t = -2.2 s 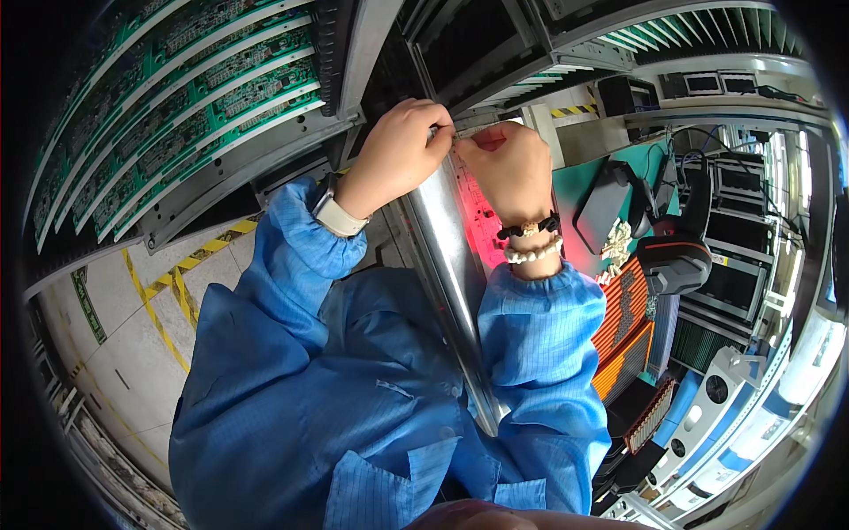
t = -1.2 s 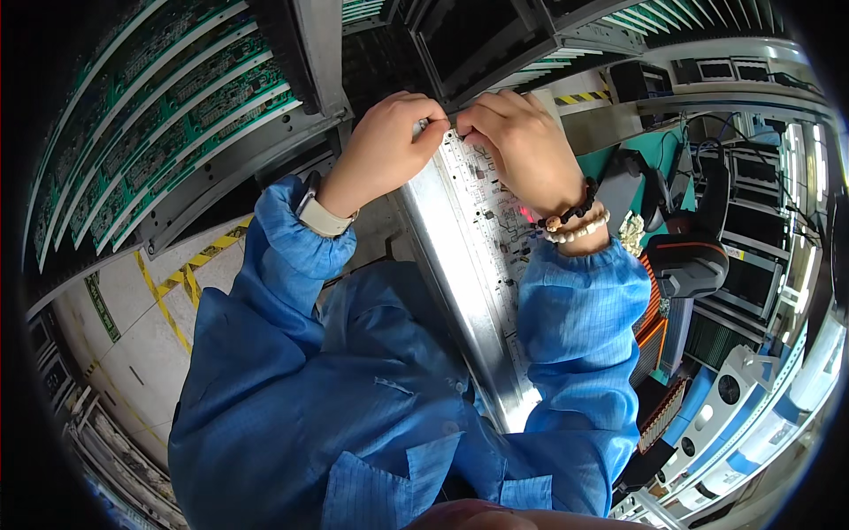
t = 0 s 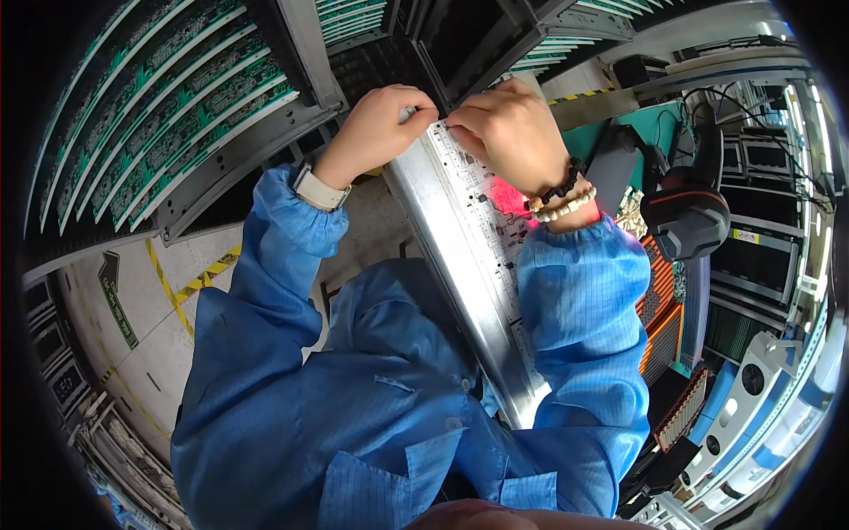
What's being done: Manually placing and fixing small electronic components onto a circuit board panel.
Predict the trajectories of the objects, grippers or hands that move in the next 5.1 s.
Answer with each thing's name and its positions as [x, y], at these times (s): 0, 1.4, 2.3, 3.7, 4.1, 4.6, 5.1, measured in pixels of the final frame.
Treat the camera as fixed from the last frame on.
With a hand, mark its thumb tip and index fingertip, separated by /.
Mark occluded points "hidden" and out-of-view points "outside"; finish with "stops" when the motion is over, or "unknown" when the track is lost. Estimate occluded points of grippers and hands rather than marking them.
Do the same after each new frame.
small white connector: hidden hidden hidden hidden hidden [627, 188] [621, 212]
left hand: [429, 114]/[428, 112] [590, 235]/[604, 230] [576, 195]/[586, 192] [566, 191]/[571, 185] [614, 192]/[622, 183] [628, 198]/[633, 192] [626, 207]/[629, 204]
right hand: [461, 132]/[460, 122] [468, 393]/[475, 386] [632, 415]/[637, 410] [615, 390]/[631, 381] [574, 299]/[590, 297] [564, 271]/[568, 265] [563, 274]/[565, 274]

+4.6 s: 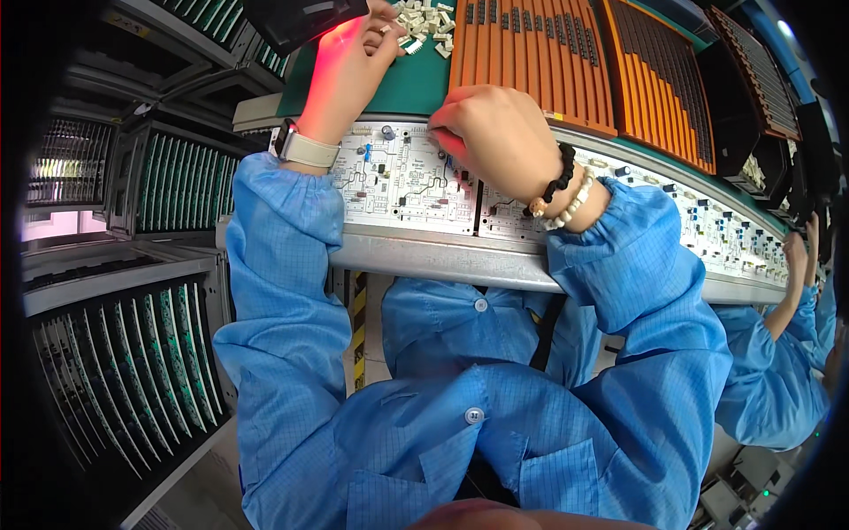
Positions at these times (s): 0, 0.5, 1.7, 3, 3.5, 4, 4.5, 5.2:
bunch of black diodes: hidden hidden hidden hidden [543, 56] [561, 163] [562, 179] [561, 182]
small white connector: [385, 29] [407, 44] hidden hidden hidden hidden hidden hidden
left hand: [396, 31]/[396, 22] [396, 38]/[403, 32] [284, 135]/[286, 125] [294, 126]/[295, 117] [506, 41]/[554, 78] [573, 110]/[600, 145] [581, 126]/[593, 180] [583, 132]/[595, 184]
right hand: [446, 135]/[444, 126] [456, 136]/[460, 132] outside outside [560, 62]/[544, 42] [593, 142]/[593, 119] [590, 155]/[591, 126] [597, 168]/[592, 154]

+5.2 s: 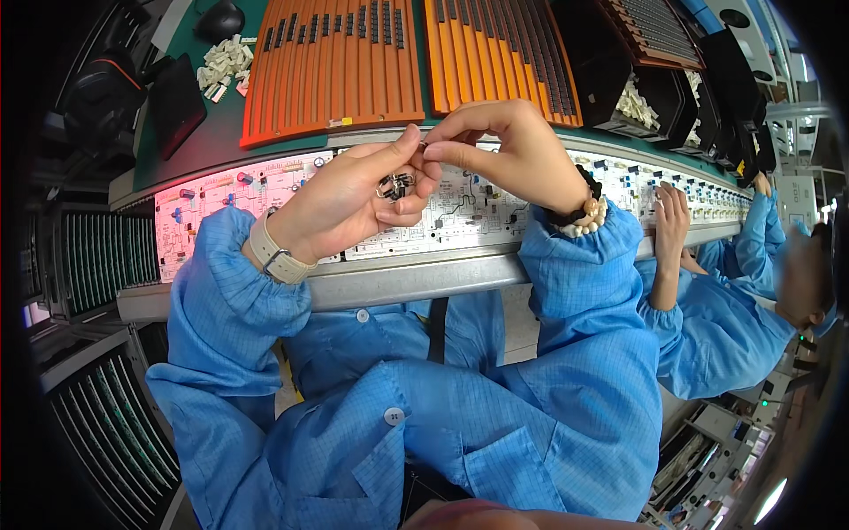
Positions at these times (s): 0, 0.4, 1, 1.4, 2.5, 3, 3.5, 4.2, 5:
bunch of black diodes: [394, 185] [406, 207] [401, 207] [396, 211] [401, 203] [411, 207] [412, 211] [418, 232] [405, 201]
black diode with wire leads: [423, 144] [458, 179] [530, 159] [551, 164] hidden hidden hidden hidden hidden
black diode with wire leads: hidden hidden hidden hidden hidden hidden [442, 177] [459, 202] [523, 161]
left hand: [409, 125]/[435, 177] [438, 164]/[447, 199] [428, 183]/[445, 200] [425, 183]/[441, 192] [408, 137]/[444, 166] [428, 150]/[458, 188] [430, 155]/[452, 202] [449, 183]/[465, 224] [423, 174]/[448, 185]
right hand: [436, 158]/[431, 145] [471, 189]/[464, 168] [537, 166]/[534, 156] [560, 162]/[559, 157] [434, 199]/[424, 177] [452, 179]/[452, 160] [453, 185]/[451, 169] [477, 208]/[463, 194] [530, 164]/[527, 153]

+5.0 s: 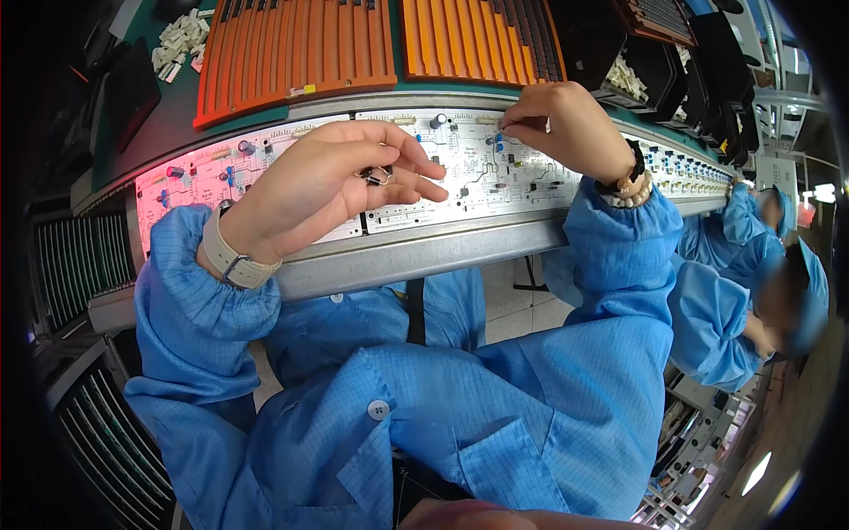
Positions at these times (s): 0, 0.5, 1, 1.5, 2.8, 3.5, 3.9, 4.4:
bunch of black diodes: [375, 175] [374, 178] [380, 168] [371, 167] [373, 193] [378, 192] stops
black diode with wire leads: hidden hidden hidden hidden [427, 137] [455, 126] [464, 127] [466, 127]
left hand: [395, 145]/[423, 156] [393, 152]/[421, 161] [386, 120]/[429, 150] [385, 102]/[431, 131] [408, 122]/[415, 184] [419, 137]/[433, 183] [401, 161]/[427, 158] [401, 167]/[424, 162]
right hand: [511, 132]/[507, 120] [512, 130]/[507, 120] [458, 146]/[454, 124] [414, 137]/[410, 117] [438, 149]/[418, 123] [465, 139]/[463, 120] [472, 128]/[471, 115] [476, 127]/[474, 115]

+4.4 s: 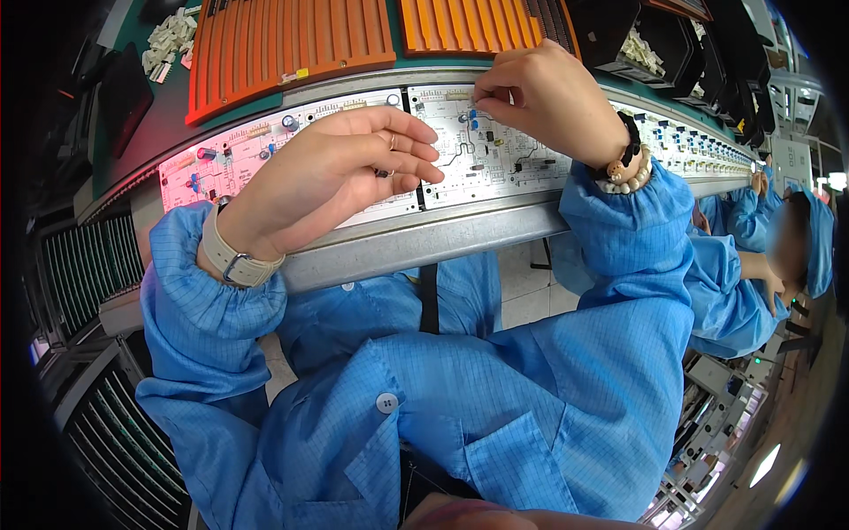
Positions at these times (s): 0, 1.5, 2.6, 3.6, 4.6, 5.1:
bunch of black diodes: [383, 171] [352, 145] hidden [324, 136] [286, 151] [258, 125]
black diode with wire leads: hidden [386, 83] [425, 94] hidden hidden hidden
black diode with wire leads: hidden hidden hidden hidden [325, 89] [353, 101]
left hand: [405, 148]/[430, 141] [364, 64]/[407, 121] [369, 96]/[395, 115] [316, 45]/[375, 90] [302, 74]/[335, 129] [262, 76]/[298, 76]
right hand: [485, 104]/[483, 91] [395, 101]/[391, 84] [422, 107]/[416, 95] [344, 92]/[347, 70] [347, 89]/[338, 77] [347, 121]/[348, 104]

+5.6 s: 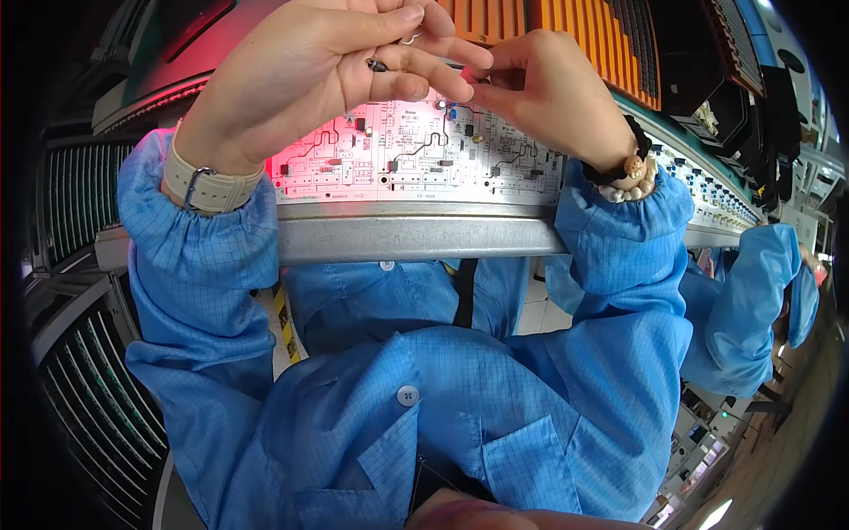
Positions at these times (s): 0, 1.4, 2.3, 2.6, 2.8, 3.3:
black diode with wire leads: hidden outside [357, 35] [362, 43] stops
left hand: outside/[439, 28] outside/[443, 5] outside/[303, 78] outside/[317, 84] outside/[312, 81] outside/[326, 62]
right hand: [472, 97]/[470, 80] [403, 11]/outside [429, 33]/outside [437, 63]/[389, 4] [447, 68]/outside [392, 56]/[380, 7]

